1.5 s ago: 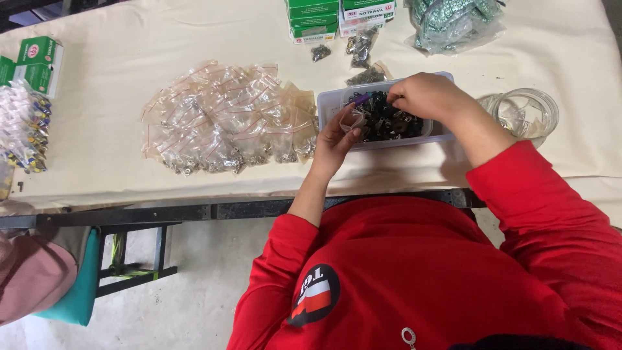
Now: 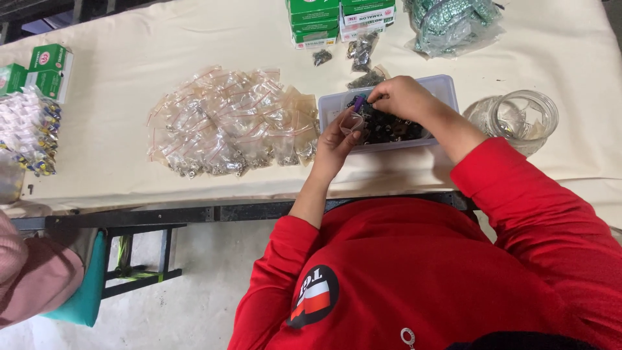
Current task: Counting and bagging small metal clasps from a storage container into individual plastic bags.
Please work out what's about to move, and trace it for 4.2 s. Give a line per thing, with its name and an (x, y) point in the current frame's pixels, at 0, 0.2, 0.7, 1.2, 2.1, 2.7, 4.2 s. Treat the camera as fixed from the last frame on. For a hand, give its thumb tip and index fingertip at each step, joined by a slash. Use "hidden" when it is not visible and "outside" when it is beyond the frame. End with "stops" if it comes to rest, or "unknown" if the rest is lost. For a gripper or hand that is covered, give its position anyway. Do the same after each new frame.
small clear plastic zip bag: (351, 122) (352, 123) (352, 122) (350, 124) (358, 118) (371, 120) (372, 121)
handful of small metal clasps: hidden hidden (412, 98) hidden hidden (394, 104) (386, 97)
left hand: (360, 133)/(351, 108) (358, 133)/(351, 110) (359, 133)/(349, 107) (358, 134)/(350, 109) (365, 128)/(356, 101) (382, 131)/(373, 102) (385, 135)/(375, 106)
right hand: (375, 105)/(370, 101) (374, 110)/(369, 106) (406, 84)/(394, 88) (373, 100)/(369, 99) (393, 92)/(390, 90) (389, 110)/(381, 103) (375, 104)/(371, 96)

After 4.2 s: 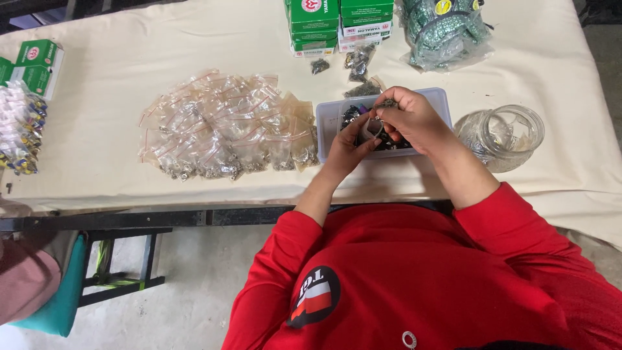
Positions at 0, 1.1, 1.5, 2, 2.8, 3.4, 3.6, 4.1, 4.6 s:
small clear plastic zip bag: (371, 128) (371, 129) (370, 129) (369, 115) (367, 119) stops
handful of small metal clasps: (388, 105) (392, 114) (386, 111) (403, 91) (405, 100) (377, 102) (377, 99) (408, 95) (409, 93)
left hand: (383, 143)/(375, 114) (382, 141)/(375, 114) (382, 140)/(375, 114) (374, 125)/(372, 102) (372, 128)/(366, 101) stops
right hand: (377, 111)/(373, 104) (382, 123)/(375, 117) (377, 125)/(372, 120) (385, 69)/(385, 79) (392, 86)/(382, 87) (371, 111)/(366, 108) (371, 106)/(367, 110) (388, 80)/(383, 86) (373, 120)/(366, 116)

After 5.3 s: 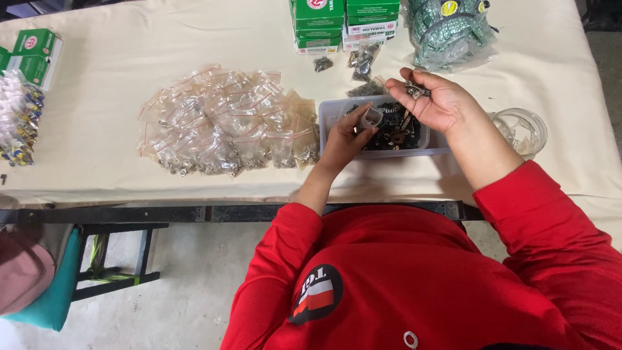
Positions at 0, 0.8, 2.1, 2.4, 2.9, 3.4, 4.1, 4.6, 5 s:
handful of small metal clasps: (415, 90) (413, 105) (423, 116) (420, 102) (422, 91) (424, 78) (406, 97) (427, 97) (420, 98)
right hand: (414, 79)/(408, 71) (399, 85)/(388, 86) (406, 102)/(400, 103) (413, 90)/(406, 88) (384, 107)/(383, 105) (436, 61)/(423, 61) (390, 101)/(387, 102) (414, 78)/(411, 83) (400, 118)/(396, 118)

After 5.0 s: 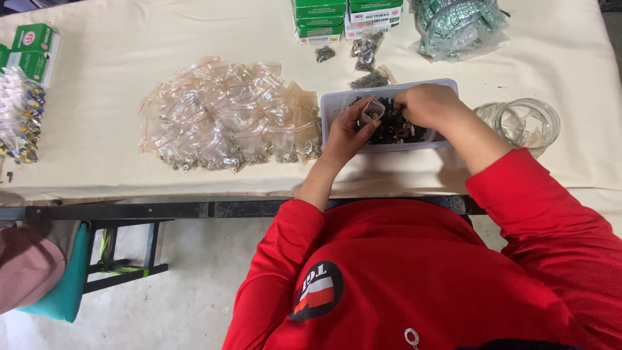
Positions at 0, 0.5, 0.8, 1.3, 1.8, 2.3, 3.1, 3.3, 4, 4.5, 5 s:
handful of small metal clasps: (426, 89) (418, 90) (414, 91) (413, 90) (413, 89) (412, 88) (397, 84) (405, 79) (395, 81) (382, 98) hidden
right hand: (405, 109)/(400, 110) (393, 107)/(392, 105) (398, 103)/(404, 98) (397, 97)/(395, 95) (388, 86)/(384, 83) (409, 74)/(403, 73) (389, 92)/(377, 85) (398, 92)/(388, 79) (381, 93)/(376, 86) (389, 100)/(377, 98) (405, 88)/(386, 84)

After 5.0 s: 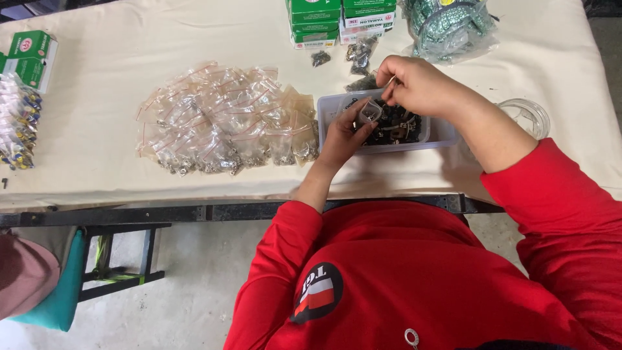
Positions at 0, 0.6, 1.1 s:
small clear plastic zip bag: (368, 113) (368, 113) (337, 88)
left hand: (377, 124)/(370, 99) (377, 124)/(371, 101) (332, 85)/(330, 60)
right hand: (400, 90)/(381, 86) (377, 101)/(372, 104) (428, 104)/(414, 111)

